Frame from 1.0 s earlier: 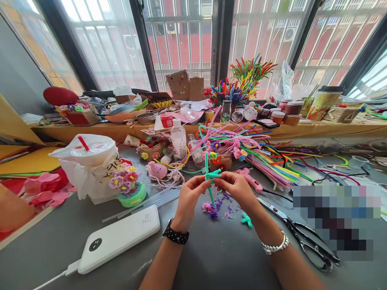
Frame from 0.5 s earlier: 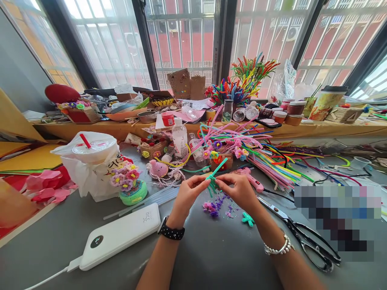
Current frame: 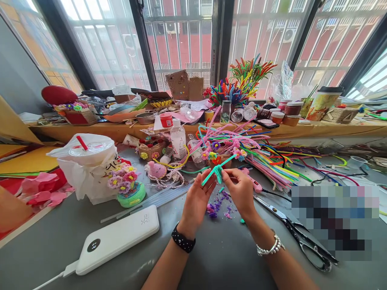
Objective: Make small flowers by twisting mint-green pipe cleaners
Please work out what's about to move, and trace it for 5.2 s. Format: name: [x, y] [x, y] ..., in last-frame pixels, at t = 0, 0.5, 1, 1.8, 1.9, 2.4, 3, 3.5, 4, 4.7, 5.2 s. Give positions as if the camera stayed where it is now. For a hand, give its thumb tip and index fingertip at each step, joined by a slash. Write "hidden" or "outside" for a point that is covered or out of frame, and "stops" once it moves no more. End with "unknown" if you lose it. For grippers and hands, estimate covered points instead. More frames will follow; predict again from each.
mint-green pipe cleaner bundle: [217, 170] [214, 172] [209, 176] [208, 177] [208, 177] [211, 180] [208, 178] [213, 179] [211, 180] [207, 177] [209, 175]
left hand: [198, 174]/[208, 170] [205, 178]/[210, 175] [206, 177]/[208, 172] [205, 179]/[206, 174] [205, 178]/[206, 173] [210, 180]/[211, 175] [206, 179]/[207, 176] [212, 182]/[217, 174] [211, 179]/[215, 174] [206, 177]/[208, 171] [208, 182]/[208, 172]
right hand: [223, 172]/[220, 174] [222, 176]/[217, 177] [213, 179]/[207, 182] [214, 180]/[210, 181] [213, 179]/[209, 179] [211, 182]/[208, 183] [209, 183]/[204, 181] [213, 186]/[206, 184] [213, 187]/[209, 190] [210, 187]/[205, 185] [212, 185]/[209, 185]

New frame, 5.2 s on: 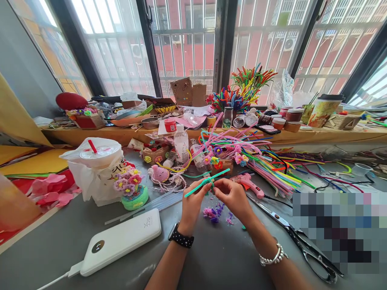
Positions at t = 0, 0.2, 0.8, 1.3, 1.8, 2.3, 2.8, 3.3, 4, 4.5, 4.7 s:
mint-green pipe cleaner bundle: [211, 180] [210, 180] [210, 182] [211, 180] [209, 181] [216, 191] stops
left hand: [211, 186]/[211, 177] [211, 186]/[211, 178] [209, 186]/[212, 181] [211, 183]/[216, 180] [211, 183]/[216, 186] [222, 194]/[224, 205] [217, 191]/[223, 204] [221, 191]/[221, 205] [218, 198]/[221, 191] [218, 198]/[223, 192] [219, 195]/[222, 202]
right hand: [214, 189]/[211, 189] [214, 188]/[210, 188] [214, 189]/[213, 188] [214, 187]/[214, 188] [228, 180]/[225, 182] [222, 192]/[218, 192] [219, 190]/[216, 190] [220, 185]/[217, 186] [219, 187]/[218, 193] [219, 186]/[218, 192] [217, 187]/[217, 195]

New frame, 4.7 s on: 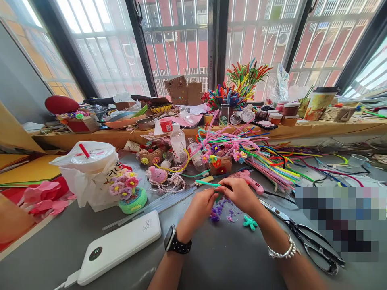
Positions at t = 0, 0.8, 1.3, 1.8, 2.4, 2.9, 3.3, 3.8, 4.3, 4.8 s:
left hand: [218, 194]/[222, 201] [219, 189]/[221, 199] [219, 190]/[223, 199] [198, 180]/[193, 167] [214, 189]/[222, 186] [217, 189]/[227, 192] [219, 191]/[220, 207] [218, 192]/[222, 187] [222, 195]/[225, 208] [221, 193]/[219, 205]
right hand: [215, 186]/[216, 194] [219, 187]/[220, 193] [217, 187]/[215, 192] [219, 185]/[219, 188] [217, 187]/[216, 190] [216, 187]/[212, 188] [216, 188]/[215, 190] [218, 186]/[217, 191] [216, 186]/[217, 190] [223, 176]/[216, 186]

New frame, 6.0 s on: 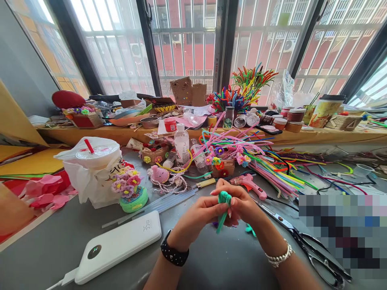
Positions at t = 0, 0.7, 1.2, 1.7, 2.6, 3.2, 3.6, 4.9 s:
mint-green pipe cleaner bundle: [224, 201] [225, 200] [224, 200] [213, 193] [214, 193] [215, 194] [214, 191] [215, 201]
left hand: [229, 204]/[236, 218] [230, 205]/[233, 221] [229, 203]/[231, 222] [218, 198]/[220, 195] [214, 190]/[215, 188] [216, 191]/[217, 187] [213, 187]/[214, 187] [216, 194]/[216, 197]
right hand: [234, 201]/[214, 197] [228, 198]/[217, 202] [227, 197]/[217, 203] [215, 191]/[211, 192] [216, 193]/[214, 193] [215, 193]/[214, 199] [214, 193]/[214, 201] [215, 204]/[218, 216]

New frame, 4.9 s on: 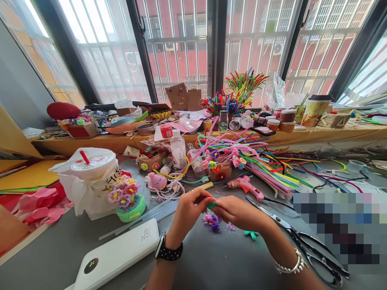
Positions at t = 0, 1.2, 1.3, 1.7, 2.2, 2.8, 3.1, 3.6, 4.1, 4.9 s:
mint-green pipe cleaner bundle: [212, 205] [210, 190] [209, 189] [213, 192] [212, 194] [212, 195] [213, 196] [212, 195] [211, 194] [214, 193]
left hand: [213, 198]/[213, 201] [211, 190]/[215, 185] [210, 190]/[213, 186] [214, 194]/[211, 192] [216, 197]/[208, 199] [215, 199]/[219, 201] [216, 200]/[219, 202] [214, 199]/[219, 202] [216, 198]/[217, 198] [215, 195]/[215, 196]
right hand: [212, 209]/[216, 220] [213, 194]/[212, 206] [213, 194]/[211, 206] [216, 191]/[213, 190] [213, 194]/[215, 197] [213, 193]/[212, 195] [214, 195]/[216, 197] [214, 194]/[212, 196] stops

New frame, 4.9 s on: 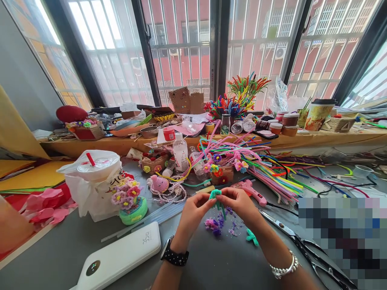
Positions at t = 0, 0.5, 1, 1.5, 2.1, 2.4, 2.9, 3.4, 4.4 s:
mint-green pipe cleaner bundle: [216, 197] [214, 198] [214, 200] [213, 198] [218, 199] [217, 199] [216, 199] [215, 199] [222, 214]
left hand: [217, 199]/[217, 200] [219, 202]/[218, 202] [219, 206]/[217, 205] [220, 204]/[219, 199] [216, 199]/[217, 200] [220, 203]/[215, 203] [220, 203]/[221, 206] [221, 203]/[219, 218] [227, 214]/[221, 231]
right hand: [216, 197]/[215, 198] [216, 197]/[218, 199] [215, 199]/[218, 201] [217, 199]/[217, 198] [218, 196]/[218, 199] [216, 196]/[218, 201] [216, 193]/[216, 196] [216, 195]/[216, 198] [219, 197]/[224, 211]

